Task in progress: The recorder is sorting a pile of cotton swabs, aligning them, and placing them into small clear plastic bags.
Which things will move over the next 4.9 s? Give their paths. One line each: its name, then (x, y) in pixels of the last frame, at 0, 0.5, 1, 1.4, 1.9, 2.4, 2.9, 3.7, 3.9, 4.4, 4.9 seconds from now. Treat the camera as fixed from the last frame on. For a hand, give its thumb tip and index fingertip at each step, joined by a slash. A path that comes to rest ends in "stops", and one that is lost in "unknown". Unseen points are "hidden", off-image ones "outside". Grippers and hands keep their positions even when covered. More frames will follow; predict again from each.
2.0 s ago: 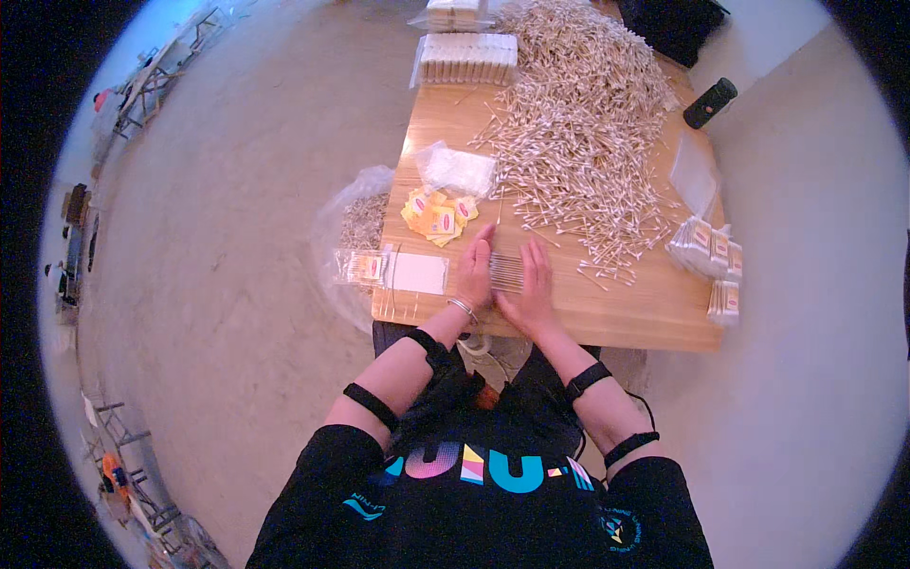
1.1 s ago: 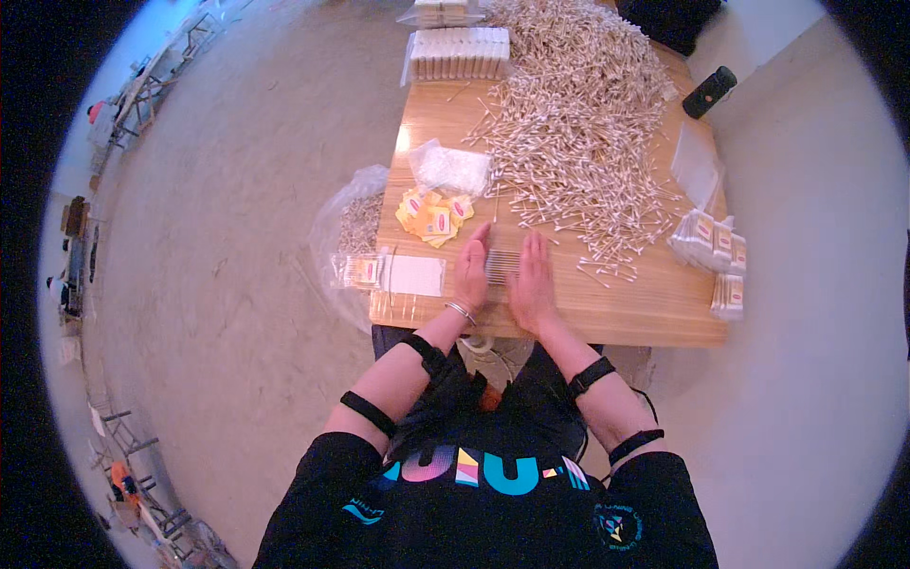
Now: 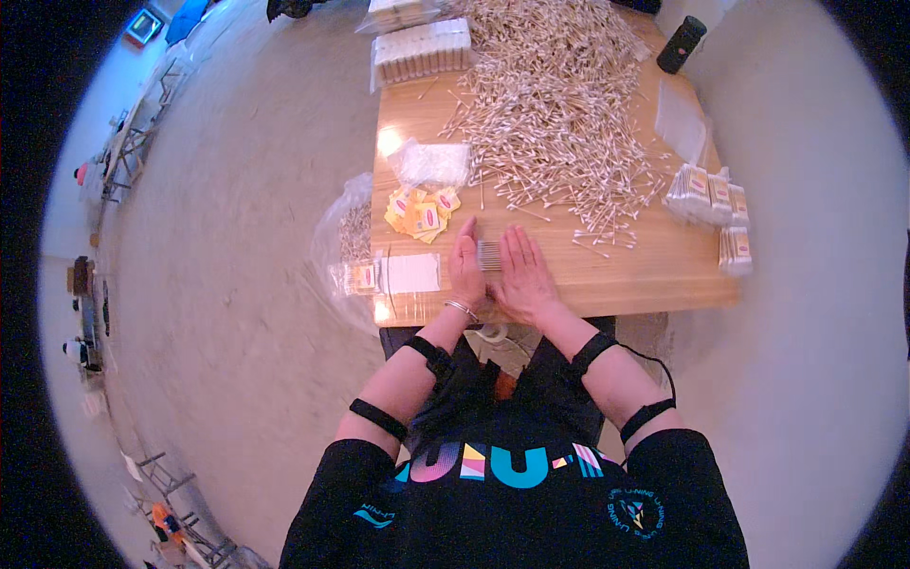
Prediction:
bunch of cotton swabs: (491, 256) (490, 255) (490, 254) (490, 253) (491, 254) (491, 253) (490, 254) (494, 255) (494, 258) (478, 258) (430, 265)
left hand: (459, 232)/(468, 218) (473, 236)/(476, 219) (501, 301)/(495, 267) (505, 298)/(495, 261) (506, 295)/(492, 255) (506, 291)/(492, 255) (507, 286)/(492, 250) (494, 270)/(485, 242) (494, 271)/(486, 243) (462, 246)/(463, 227) (413, 252)/(419, 236)

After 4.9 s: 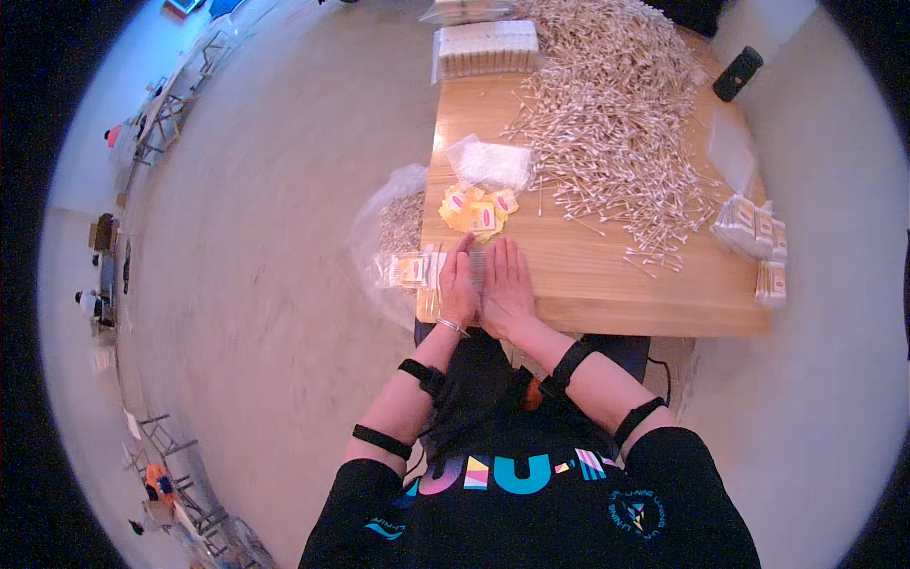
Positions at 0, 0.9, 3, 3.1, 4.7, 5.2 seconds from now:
bunch of cotton swabs: (478, 266) (448, 269) hidden hidden hidden hidden
left hand: (464, 251)/(470, 236) (405, 253)/(397, 237) (399, 251)/(394, 242) (394, 253)/(385, 243) (544, 263)/(542, 255) (548, 268)/(546, 255)
right hand: (479, 288)/(495, 247) (439, 296)/(465, 250) (460, 253)/(466, 218) (473, 249)/(480, 214) (574, 275)/(575, 258) (583, 275)/(586, 262)

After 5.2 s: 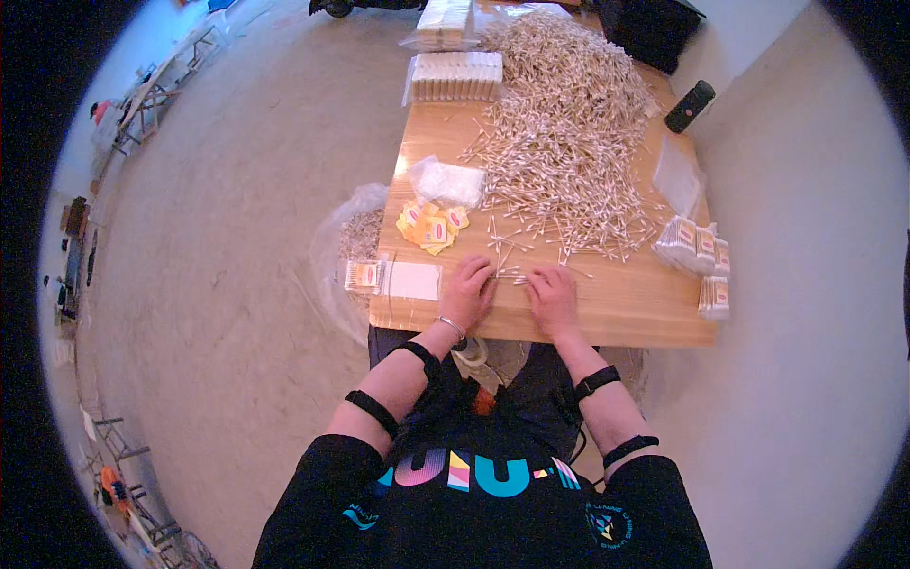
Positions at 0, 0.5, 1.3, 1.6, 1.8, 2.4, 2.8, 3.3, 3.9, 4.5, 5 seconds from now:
bunch of cotton swabs: (509, 276) (511, 283) (493, 275) (505, 279) (507, 285) (498, 282) (507, 257) (501, 283) (499, 268) (502, 271) (505, 273)
left hand: (494, 280)/(492, 269) (495, 288)/(497, 283) (499, 281)/(479, 246) (506, 297)/(497, 257) (501, 302)/(500, 266) (504, 303)/(493, 261) (525, 293)/(505, 238) (520, 326)/(500, 265) (499, 271)/(482, 237) (503, 272)/(487, 238) (514, 301)/(496, 250)
right hand: (527, 289)/(530, 277) (527, 264)/(528, 259) (513, 258)/(511, 254) (524, 263)/(521, 257) (547, 270)/(548, 256) (540, 264)/(545, 246) (537, 274)/(542, 256) (534, 275)/(539, 256) (536, 266)/(539, 248) (531, 253)/(529, 238) (528, 266)/(526, 251)

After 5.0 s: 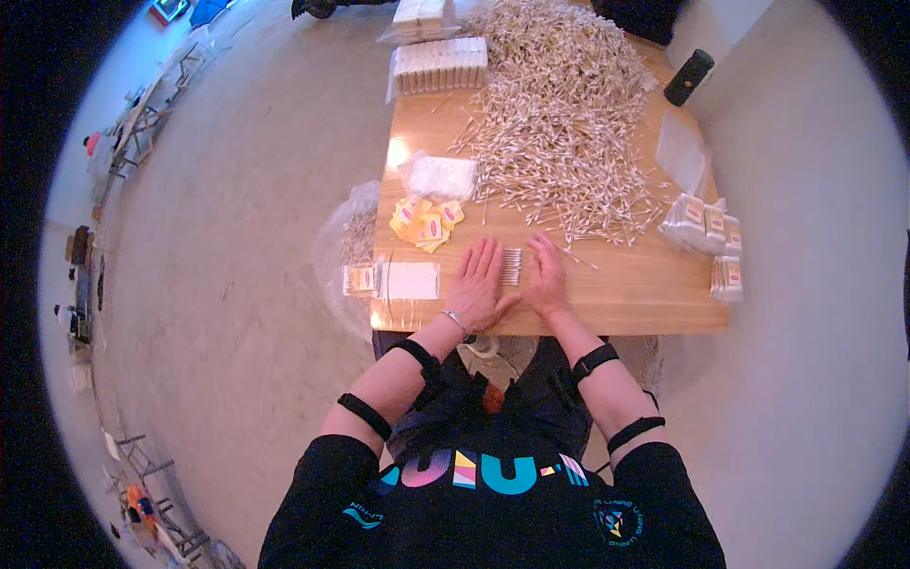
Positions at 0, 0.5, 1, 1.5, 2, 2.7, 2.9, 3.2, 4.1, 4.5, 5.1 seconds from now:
bunch of cotton swabs: (508, 266) (507, 266) (500, 269) (490, 267) stops
left hand: (519, 294)/(497, 243) (517, 288)/(496, 244) (472, 251)/(469, 233) (467, 252)/(472, 236) (467, 252)/(472, 237) (466, 254)/(474, 241) (474, 284)/(473, 260) (493, 321)/(489, 283) (499, 314)/(486, 274) (500, 310)/(487, 269) (497, 300)/(484, 264)
right hand: (531, 257)/(529, 242) (526, 253)/(522, 239) (524, 255)/(523, 241) (494, 280)/(506, 248) (486, 301)/(501, 255) (484, 303)/(500, 252) (481, 304)/(499, 251) (483, 302)/(502, 252) (485, 306)/(501, 253) (489, 304)/(500, 252) (489, 299)/(500, 253)

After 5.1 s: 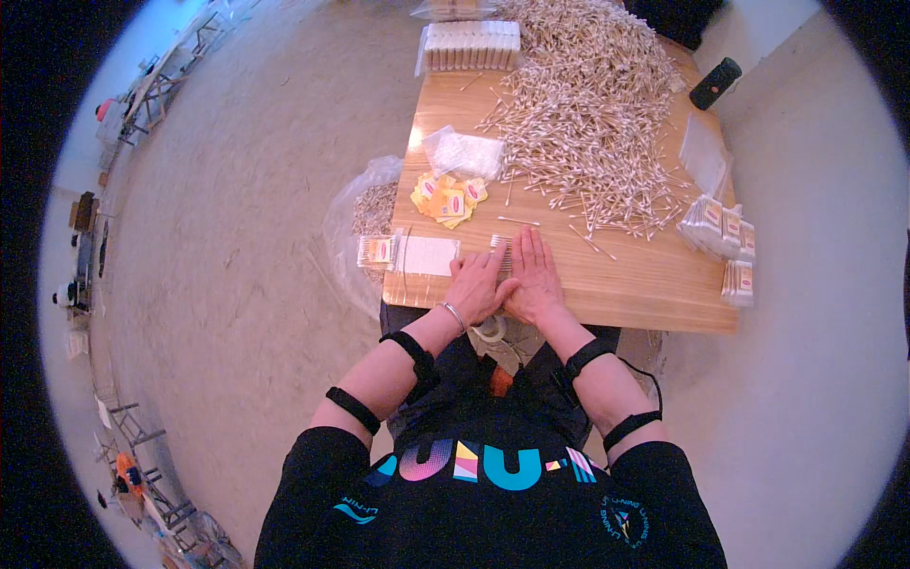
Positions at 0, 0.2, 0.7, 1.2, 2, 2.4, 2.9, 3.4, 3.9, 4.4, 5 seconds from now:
bunch of cotton swabs: (503, 253) (505, 254) (505, 256) (499, 260) (445, 254) (437, 255) (421, 253) (414, 253) (412, 252) hidden hidden
left hand: (513, 282)/(502, 246) (511, 281)/(504, 247) (499, 270)/(496, 237) (493, 251)/(486, 226) (433, 249)/(438, 225) (427, 242)/(429, 226) (378, 237)/(374, 217) (379, 236)/(391, 228) (377, 235)/(391, 226) (376, 228)/(393, 217) (379, 231)/(387, 224)
right hand: (505, 281)/(519, 236) (505, 281)/(520, 236) (498, 286)/(519, 236) (493, 285)/(516, 242) (445, 280)/(464, 238) (435, 281)/(451, 240) (415, 279)/(441, 238) (403, 278)/(431, 236) (396, 279)/(421, 236) (405, 241)/(421, 214) (388, 247)/(396, 219)

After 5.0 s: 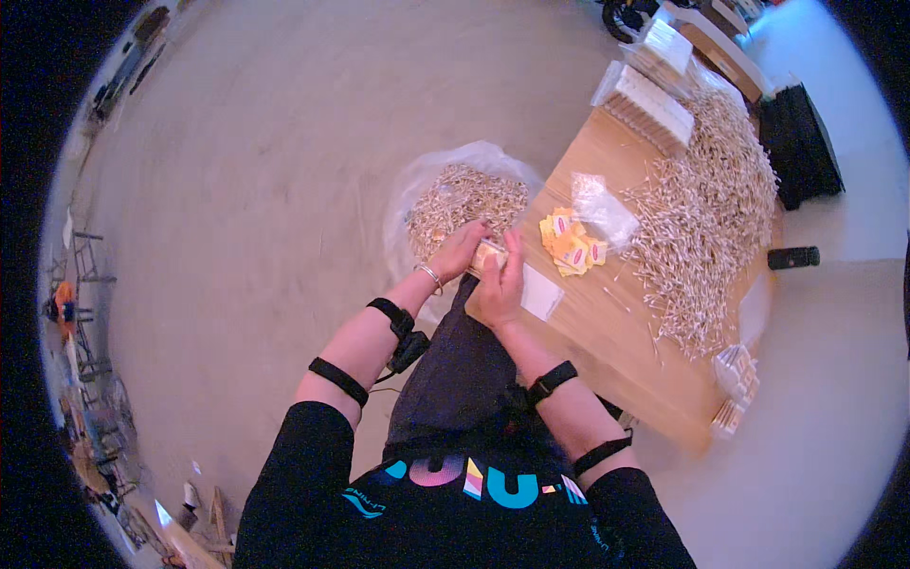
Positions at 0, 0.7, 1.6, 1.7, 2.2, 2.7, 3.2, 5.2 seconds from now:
left hand: (481, 227)/(485, 222) (592, 320)/(604, 311) (599, 332)/(607, 325) (598, 331)/(607, 320) (607, 319)/(612, 310) (599, 336)/(603, 332) (596, 327)/(598, 325) (601, 333)/(606, 327)
right hand: (496, 257)/(513, 232) (603, 328)/(607, 317) (630, 327)/(641, 306) (643, 331)/(658, 314) (635, 340)/(639, 338) (620, 325)/(626, 314) (631, 348)/(635, 345) (628, 333)/(631, 329)

